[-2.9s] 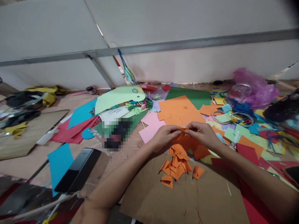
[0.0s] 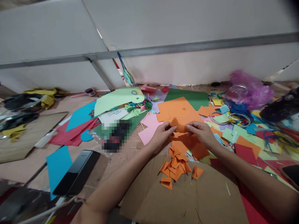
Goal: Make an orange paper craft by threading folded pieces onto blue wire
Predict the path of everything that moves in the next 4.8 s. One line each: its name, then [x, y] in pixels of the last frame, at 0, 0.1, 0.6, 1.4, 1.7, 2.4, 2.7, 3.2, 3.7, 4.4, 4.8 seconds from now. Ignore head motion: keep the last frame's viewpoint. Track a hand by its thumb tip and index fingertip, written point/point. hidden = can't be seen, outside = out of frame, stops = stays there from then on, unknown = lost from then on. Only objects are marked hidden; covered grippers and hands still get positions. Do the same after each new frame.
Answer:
folded orange paper piece: [178, 125] [177, 125] [176, 125] [173, 123] [166, 120] [169, 122] [167, 121] [172, 125] [176, 127] [180, 129] [179, 128]
folded orange paper piece: hidden hidden hidden hidden [173, 140] [182, 131] [180, 128] [184, 124] [183, 127] stops
left hand: [179, 127]/[177, 129] [181, 130]/[180, 129] [180, 129]/[177, 130] [181, 130]/[180, 126] [173, 123]/[172, 121] [178, 126]/[178, 125] [176, 124]/[176, 123] [175, 126]/[171, 126] [180, 128]/[179, 130] [183, 130]/[179, 130] [180, 129]/[180, 128]
right hand: [186, 126]/[185, 130] [185, 126]/[185, 130] [185, 126]/[185, 130] [183, 128]/[183, 134] [177, 145]/[173, 145] [182, 130]/[185, 131] [182, 132]/[181, 128] [187, 125]/[187, 127] [183, 130]/[183, 129] [184, 128]/[187, 127] [184, 128]/[184, 131]

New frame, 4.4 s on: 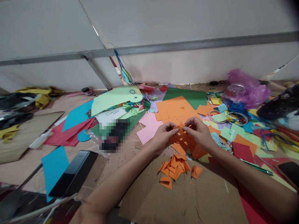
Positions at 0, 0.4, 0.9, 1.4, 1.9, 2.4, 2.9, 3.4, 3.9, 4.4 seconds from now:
folded orange paper piece: [178, 128] [178, 127] [171, 126] [163, 121] [166, 124] stops
folded orange paper piece: [183, 128] [182, 127] [182, 125] [175, 128] [177, 129] [178, 127] stops
left hand: [181, 129]/[177, 129] [179, 128]/[178, 127] [175, 139]/[175, 126] [171, 125]/[169, 118] [177, 126]/[174, 125] [176, 126]/[173, 125] [177, 126]/[174, 125] [177, 126]/[174, 125] [177, 126]/[174, 125] [179, 128]/[176, 126]
right hand: [183, 127]/[185, 126] [183, 128]/[183, 130] [184, 126]/[186, 129] [181, 131]/[182, 132] [182, 129]/[182, 131] [185, 126]/[185, 127] [186, 127]/[184, 127] [187, 129]/[183, 129] stops

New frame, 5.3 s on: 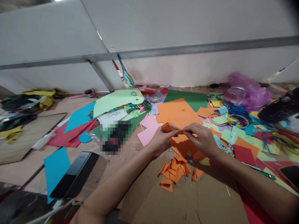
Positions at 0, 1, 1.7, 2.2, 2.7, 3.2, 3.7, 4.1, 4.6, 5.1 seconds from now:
folded orange paper piece: [167, 127] [167, 127] [167, 126] [168, 125] [168, 128] [160, 135] [156, 133] [158, 134] [161, 133] [166, 138]
folded orange paper piece: [181, 131] [182, 133] [182, 133] [180, 135] hidden hidden outside [143, 218] [155, 149] [135, 177]
left hand: [180, 131]/[178, 130] [181, 131]/[179, 130] [180, 130]/[178, 129] [178, 127]/[177, 127] [180, 134]/[178, 131] [175, 144]/[171, 137] [167, 139]/[165, 135] [168, 141]/[168, 136] [168, 141]/[168, 136] [171, 141]/[169, 137]
right hand: [186, 131]/[184, 133] [184, 131]/[183, 134] [183, 130]/[183, 132] [183, 129]/[184, 130] [187, 137]/[188, 142] [191, 154]/[189, 152] [187, 154]/[188, 154] [191, 152]/[191, 147] [189, 147]/[186, 141] [189, 147]/[189, 142]

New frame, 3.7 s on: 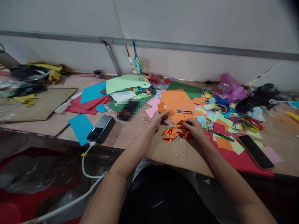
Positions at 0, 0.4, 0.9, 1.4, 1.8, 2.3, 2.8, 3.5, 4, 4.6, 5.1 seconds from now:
folded orange paper piece: [162, 108] [163, 108] [165, 108] [168, 112] [167, 112] [166, 112] [167, 112] [166, 113] hidden hidden hidden
folded orange paper piece: [171, 113] [171, 114] [172, 116] [169, 121] [168, 122] [169, 122] [164, 129] stops
bundle of blue wire: [221, 101] [221, 101] [221, 101] [221, 101] [221, 101] [221, 101] [226, 96] [233, 88] [212, 99] [196, 111] [207, 107]
left hand: [170, 111]/[168, 111] [171, 113]/[170, 111] [170, 113]/[170, 112] [172, 113]/[171, 112] [170, 113]/[169, 111] [170, 114]/[168, 108] [171, 113]/[168, 108] [171, 113]/[168, 108] [182, 106]/[181, 101] [187, 105]/[185, 107] [174, 93]/[171, 97]
right hand: [182, 123]/[183, 124] [185, 120]/[185, 119] [184, 117]/[182, 116] [185, 118]/[184, 117] [185, 120]/[183, 118] [187, 120]/[184, 116] unknown

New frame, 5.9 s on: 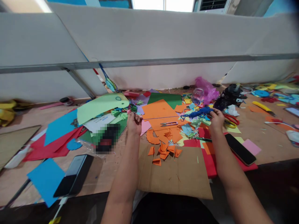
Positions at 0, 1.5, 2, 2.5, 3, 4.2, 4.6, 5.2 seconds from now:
bundle of blue wire: [200, 113] [208, 114] [197, 115] [199, 113] [204, 106] hidden hidden [192, 128]
left hand: [134, 109]/[134, 115] [105, 107]/[105, 111] [154, 113]/[155, 109] [192, 122]/[194, 119] [177, 103]/[176, 106] [156, 62]/[155, 68] [159, 58]/[158, 65] [176, 64]/[174, 70]
right hand: [209, 111]/[211, 109] [216, 111]/[216, 109] [203, 111]/[202, 108] [208, 108]/[209, 104] [215, 106]/[214, 103] unknown

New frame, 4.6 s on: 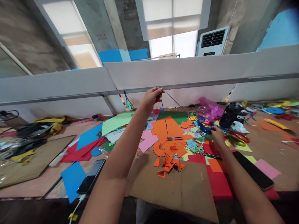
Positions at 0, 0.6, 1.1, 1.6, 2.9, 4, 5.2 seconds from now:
bundle of blue wire: hidden [190, 139] [187, 136] [187, 136] [187, 136] [205, 122] [208, 129]
length of blue wire: hidden hidden hidden hidden hidden [167, 125] [173, 115]
small thread snips: [174, 138] [174, 138] [172, 139] [180, 141] [187, 133] hidden [185, 122]
left hand: [163, 89]/[162, 92] [175, 91]/[173, 95] [177, 94]/[175, 97] [175, 94]/[174, 97] [177, 93]/[176, 95] [169, 99]/[169, 101] [170, 101]/[174, 97]

